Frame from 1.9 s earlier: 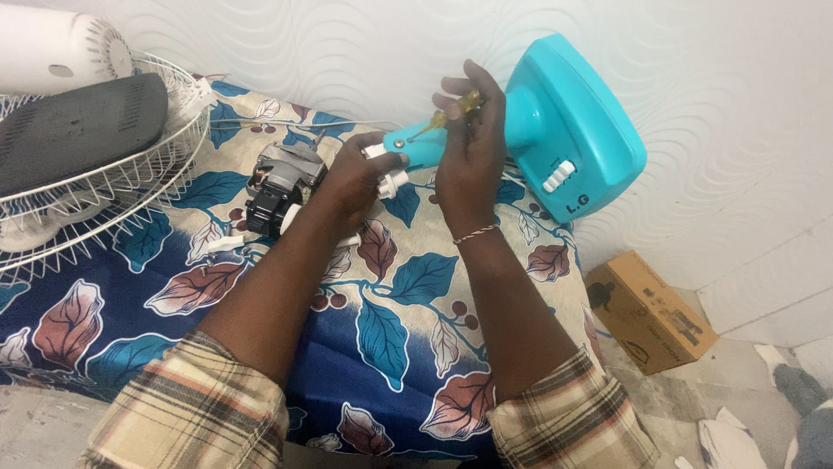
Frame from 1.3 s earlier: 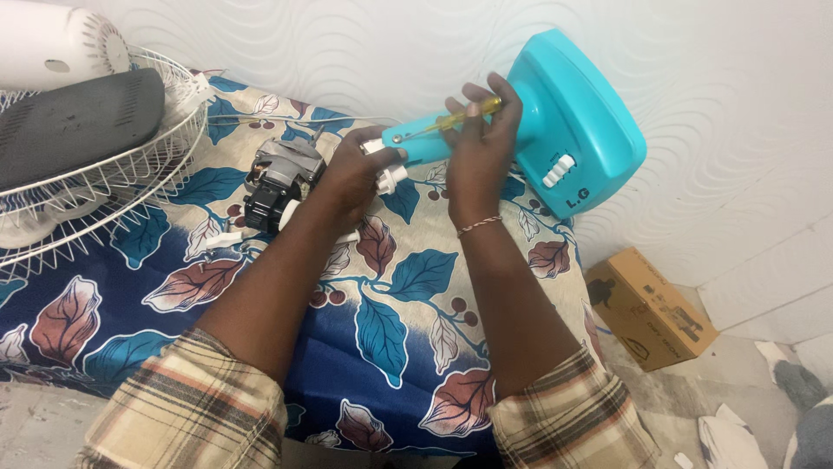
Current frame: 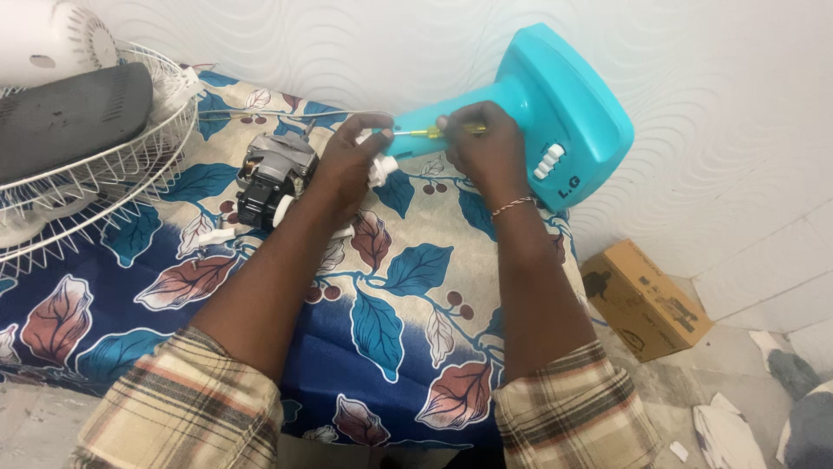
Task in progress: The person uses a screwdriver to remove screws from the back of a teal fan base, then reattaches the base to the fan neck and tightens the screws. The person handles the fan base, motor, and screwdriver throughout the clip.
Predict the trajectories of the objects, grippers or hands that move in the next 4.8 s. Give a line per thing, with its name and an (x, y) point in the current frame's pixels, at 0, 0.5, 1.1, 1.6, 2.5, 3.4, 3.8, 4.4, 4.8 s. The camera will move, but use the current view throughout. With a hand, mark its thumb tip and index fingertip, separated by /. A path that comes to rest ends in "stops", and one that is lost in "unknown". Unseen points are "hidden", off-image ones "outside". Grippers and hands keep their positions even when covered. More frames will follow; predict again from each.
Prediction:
teal fan base: (538, 117) (540, 117) (541, 118) (532, 114) (534, 111) (531, 106) stops
yellow screwdriver: (439, 132) (432, 132) (434, 125) (416, 133) (432, 126) (406, 76) (399, 81) (405, 80) (425, 73)
white plastic neck joint: (380, 167) (381, 166) (383, 164) (379, 161) (380, 159) (377, 157) (379, 158) (381, 155) (378, 149)
small metal bolt: (388, 133) (389, 132) (389, 129) (384, 122) (382, 121) hidden hidden hidden (400, 102)
left hand: (388, 135)/(391, 122) (391, 132)/(391, 118) (389, 133)/(391, 119) (383, 128)/(387, 112) (386, 127)/(388, 110) (382, 114)/(390, 104) (381, 115)/(394, 108) (382, 112)/(387, 92) (367, 102)/(381, 97)
right hand: (439, 117)/(452, 117) (423, 133)/(435, 121) (417, 126)/(430, 121) (405, 137)/(411, 119) (429, 123)/(426, 121) (383, 123)/(386, 89) (390, 119)/(388, 104) (391, 118)/(394, 106) (404, 96)/(408, 91)

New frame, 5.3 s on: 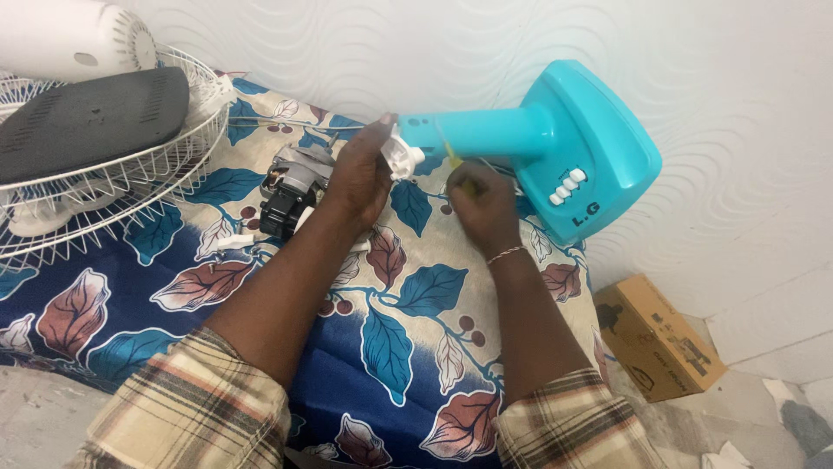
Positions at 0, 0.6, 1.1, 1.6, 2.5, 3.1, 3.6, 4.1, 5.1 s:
teal fan base: (556, 143) (556, 141) (553, 142) (554, 142) (535, 134) (544, 141) (547, 139) (546, 142) (530, 152)
yellow screwdriver: (454, 159) (436, 163) (430, 171) (433, 177) (616, 94) (671, 141) (681, 142) (683, 145) (649, 129)
white plastic neck joint: (401, 155) (404, 155) (401, 156) (404, 157) (390, 142) (376, 135) (369, 134) (393, 145) (218, 220)
small metal bolt: (422, 173) (417, 214) (417, 214) (413, 210) hidden hidden hidden hidden hidden
left hand: (385, 118)/(404, 119) (390, 124)/(400, 112) (386, 125)/(399, 114) (389, 128)/(399, 116) (407, 143)/(385, 112) (405, 142)/(374, 113) (396, 144)/(353, 109) (412, 170)/(389, 104) (279, 256)/(238, 201)
right hand: (455, 188)/(453, 189) (444, 191)/(421, 169) (426, 198)/(411, 196) (418, 211)/(411, 204) (558, 123)/(543, 117) (593, 126)/(630, 118) (598, 123)/(630, 121) (598, 126)/(631, 124) (567, 127)/(599, 114)

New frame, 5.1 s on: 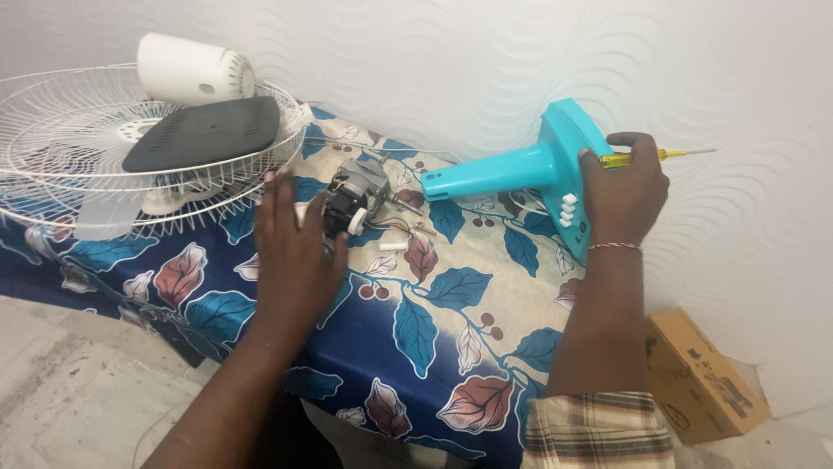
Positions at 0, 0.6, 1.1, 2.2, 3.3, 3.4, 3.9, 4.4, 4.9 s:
teal fan base: (553, 173) (553, 172) (496, 193) (496, 196) (505, 195) (506, 195) (502, 197) (502, 192) (507, 180)
yellow screwdriver: (657, 155) (621, 157) (567, 142) (527, 162) (513, 283) (508, 281) (514, 272) stops
white power cord: (391, 150) (391, 150) (391, 150) (391, 150) (391, 150) (391, 150) (590, 217) (594, 230) (610, 252)
left hand: (341, 239)/(319, 193) (495, 253)/(489, 219) (463, 225)/(449, 198) (465, 228)/(448, 199) (460, 229)/(447, 203) (460, 229)/(446, 204) (455, 217)/(441, 205) (449, 213)/(432, 198) (524, 247)/(538, 208)
right hand: (585, 153)/(613, 142) (582, 139)/(600, 134) (582, 126)/(555, 123) (551, 163)/(534, 153) (518, 295)/(507, 276) (513, 298)/(502, 275) (560, 236)/(575, 210) (626, 218)/(632, 226) (686, 220)/(669, 221)

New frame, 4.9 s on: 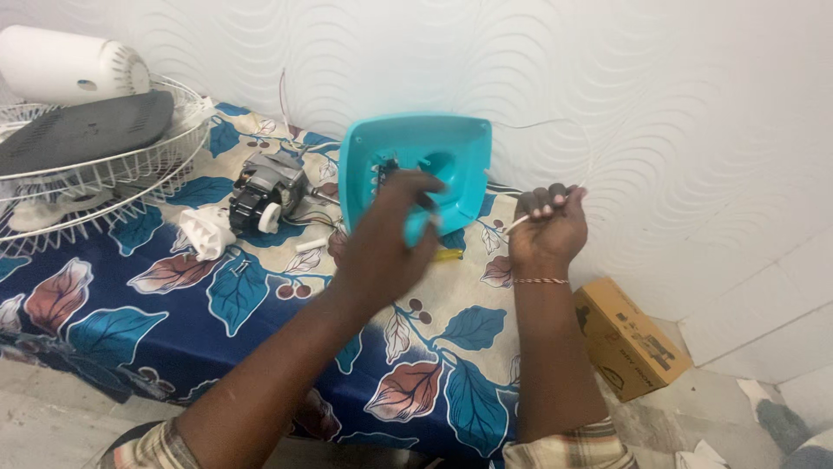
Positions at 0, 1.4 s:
white power cord: (518, 223) (466, 190)
left hand: (429, 225)/(435, 184) (423, 179)/(436, 186)
right hand: (587, 186)/(573, 188) (551, 210)/(570, 189)

